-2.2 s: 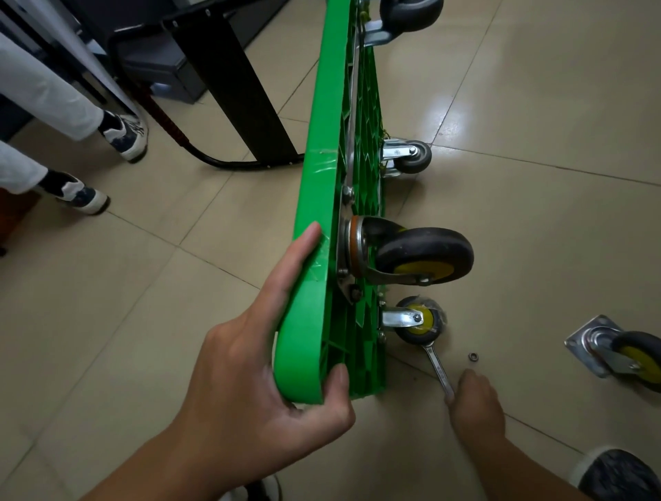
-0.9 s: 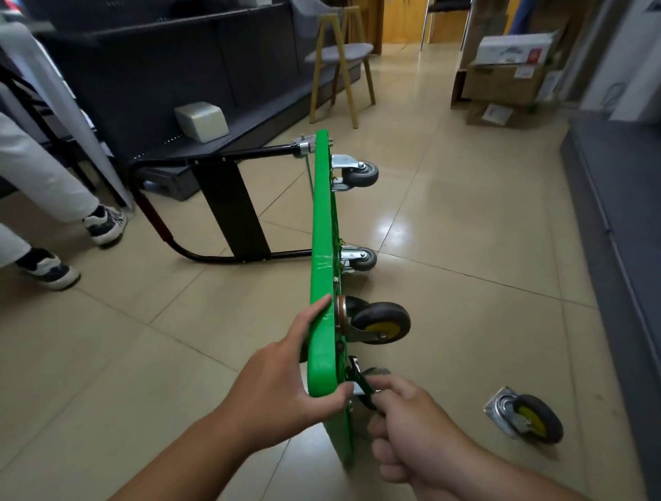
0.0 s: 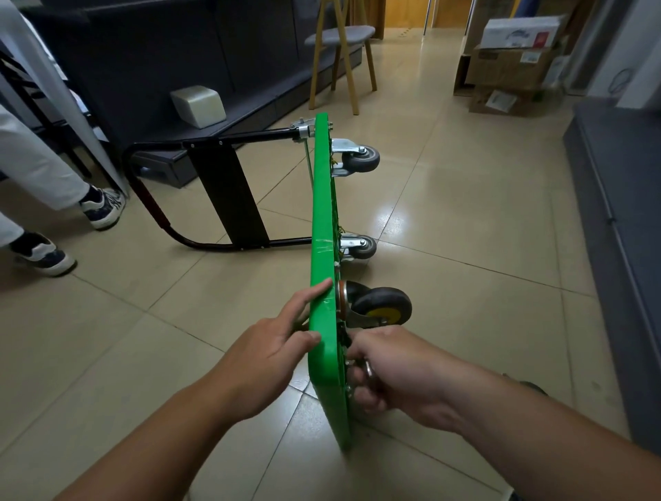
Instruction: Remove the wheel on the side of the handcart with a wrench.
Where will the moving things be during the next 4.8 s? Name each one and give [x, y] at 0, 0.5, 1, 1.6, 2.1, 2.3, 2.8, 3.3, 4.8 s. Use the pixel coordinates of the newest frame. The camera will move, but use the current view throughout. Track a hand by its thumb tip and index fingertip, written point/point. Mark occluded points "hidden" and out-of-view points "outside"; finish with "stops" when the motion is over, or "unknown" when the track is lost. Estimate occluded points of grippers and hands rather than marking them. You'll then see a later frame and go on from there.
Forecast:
silver wrench: [364, 364] [361, 373] [349, 354] [355, 372] [372, 359] [391, 362] [366, 363] [356, 355] [354, 362]
left hand: [315, 334]/[332, 276] [355, 366]/[336, 274] [347, 364]/[332, 274] [348, 363]/[338, 277] [362, 368]/[341, 274] [363, 373]/[341, 272] [349, 361]/[341, 275] [356, 362]/[340, 273] [346, 361]/[331, 273]
right hand: [350, 358]/[335, 355] [346, 354]/[326, 357] [352, 351]/[335, 372] [354, 399]/[351, 397] [376, 381]/[372, 403] [399, 371]/[376, 361] [378, 356]/[356, 339] [362, 356]/[346, 331] [363, 365]/[349, 346]

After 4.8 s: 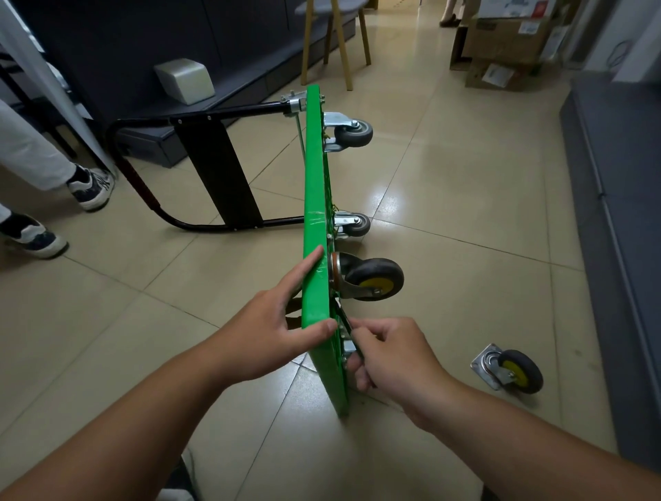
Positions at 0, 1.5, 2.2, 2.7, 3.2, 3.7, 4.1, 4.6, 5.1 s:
silver wrench: [349, 329] [356, 332] [348, 347] [378, 390] [350, 332] [348, 346] [342, 350] [377, 366] [351, 317]
right hand: [357, 331]/[344, 314] [357, 329]/[344, 331] [351, 364]/[343, 325] [378, 399]/[367, 351] [348, 329]/[340, 322] [347, 357]/[339, 331] [347, 363]/[337, 321] [383, 379]/[386, 393] [360, 305]/[357, 325]

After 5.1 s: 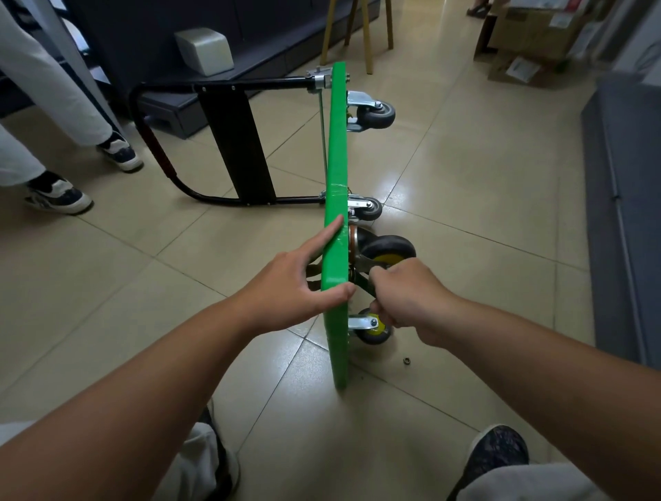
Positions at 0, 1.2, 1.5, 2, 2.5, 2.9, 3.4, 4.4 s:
silver wrench: [367, 286] [358, 320] [352, 327] [402, 335] [363, 285] [358, 301] [357, 317] [357, 304]
left hand: [357, 289]/[346, 210] [331, 260]/[350, 210] [358, 301]/[346, 214] [355, 301]/[346, 210] [352, 300]/[345, 211] [360, 286]/[346, 210] [362, 296]/[352, 209] [360, 287]/[350, 209]
right hand: [375, 276]/[372, 294] [356, 328]/[337, 303] [350, 338]/[349, 291] [413, 338]/[407, 350] [377, 286]/[368, 303] [355, 313]/[343, 299] [357, 343]/[351, 294] [357, 303]/[342, 310]

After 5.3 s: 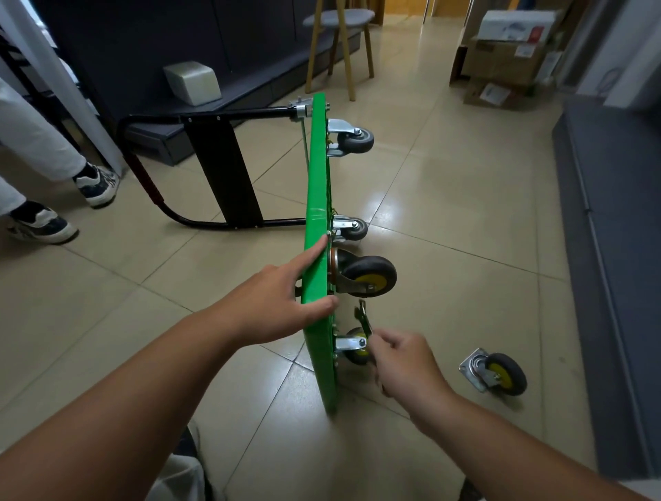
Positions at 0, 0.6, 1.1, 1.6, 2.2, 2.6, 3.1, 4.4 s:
silver wrench: [368, 330] [343, 314] [344, 333] [352, 337] [345, 338] [340, 341] [377, 350] [335, 324]
left hand: [343, 304]/[333, 230] [334, 302]/[329, 232] [339, 314]/[329, 234] [348, 322]/[327, 234] [345, 322]/[325, 233] [343, 320]/[327, 233] [344, 324]/[327, 235] [333, 301]/[325, 237]
right hand: [371, 342]/[367, 364] [341, 310]/[334, 333] [348, 354]/[333, 319] [348, 348]/[341, 347] [339, 321]/[325, 316] [335, 335]/[327, 322] [369, 339]/[363, 317] [333, 304]/[320, 313]

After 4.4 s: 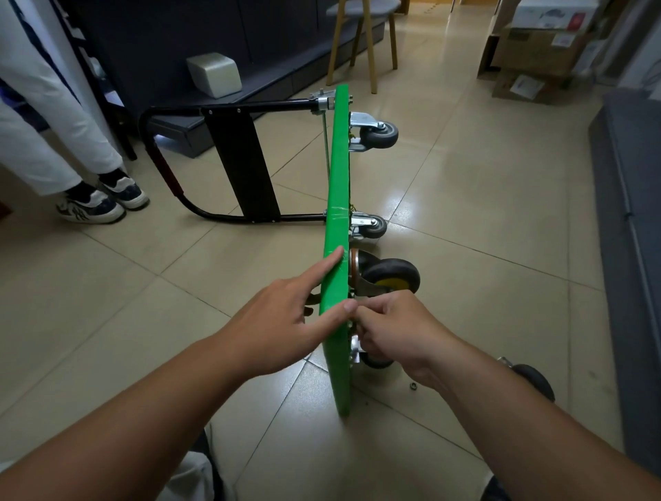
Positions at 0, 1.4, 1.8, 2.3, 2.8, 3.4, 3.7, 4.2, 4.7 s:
silver wrench: [354, 331] [368, 333] [357, 356] [367, 361] [379, 338] [356, 352] [353, 356] [358, 355] [363, 372]
left hand: [355, 309]/[347, 239] [354, 339]/[346, 244] [355, 339]/[346, 242] [356, 342]/[346, 243] [361, 345]/[349, 241] stops
right hand: [352, 309]/[338, 318] [359, 318]/[350, 317] [349, 342]/[347, 312] [363, 353]/[352, 326] [370, 318]/[361, 313] [350, 327]/[346, 310] [346, 334]/[349, 313] [350, 334]/[346, 315] [359, 371]/[353, 360]

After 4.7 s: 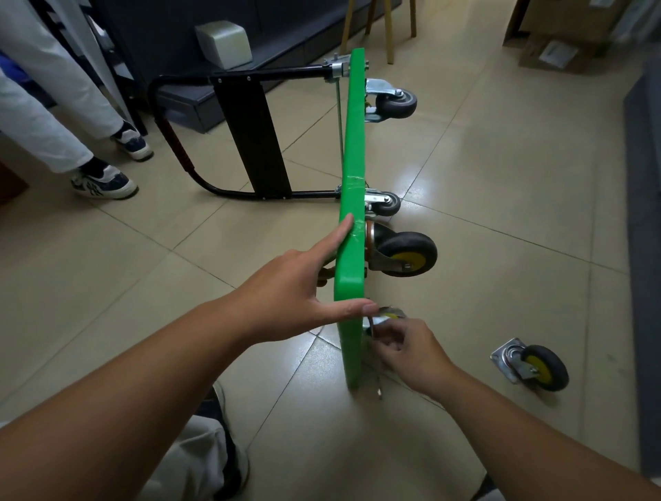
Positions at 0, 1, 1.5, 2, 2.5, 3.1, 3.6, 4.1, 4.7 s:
silver wrench: [374, 346] [387, 297] [367, 328] [393, 348] [383, 313] [364, 332] [371, 315] [382, 316] [380, 299]
left hand: [375, 314]/[357, 209] [375, 313]/[357, 207] [356, 246]/[360, 203] [386, 312]/[364, 205] [381, 316]/[362, 205] [361, 246]/[358, 203] [380, 300]/[364, 205] [379, 300]/[363, 206] [372, 289]/[359, 209]
right hand: [371, 345]/[365, 334] [372, 273]/[368, 283] [360, 312]/[358, 288] [389, 337]/[383, 332] [379, 290]/[376, 284] [355, 306]/[353, 287] [373, 309]/[365, 291] [384, 292]/[383, 282] [374, 277]/[365, 284]

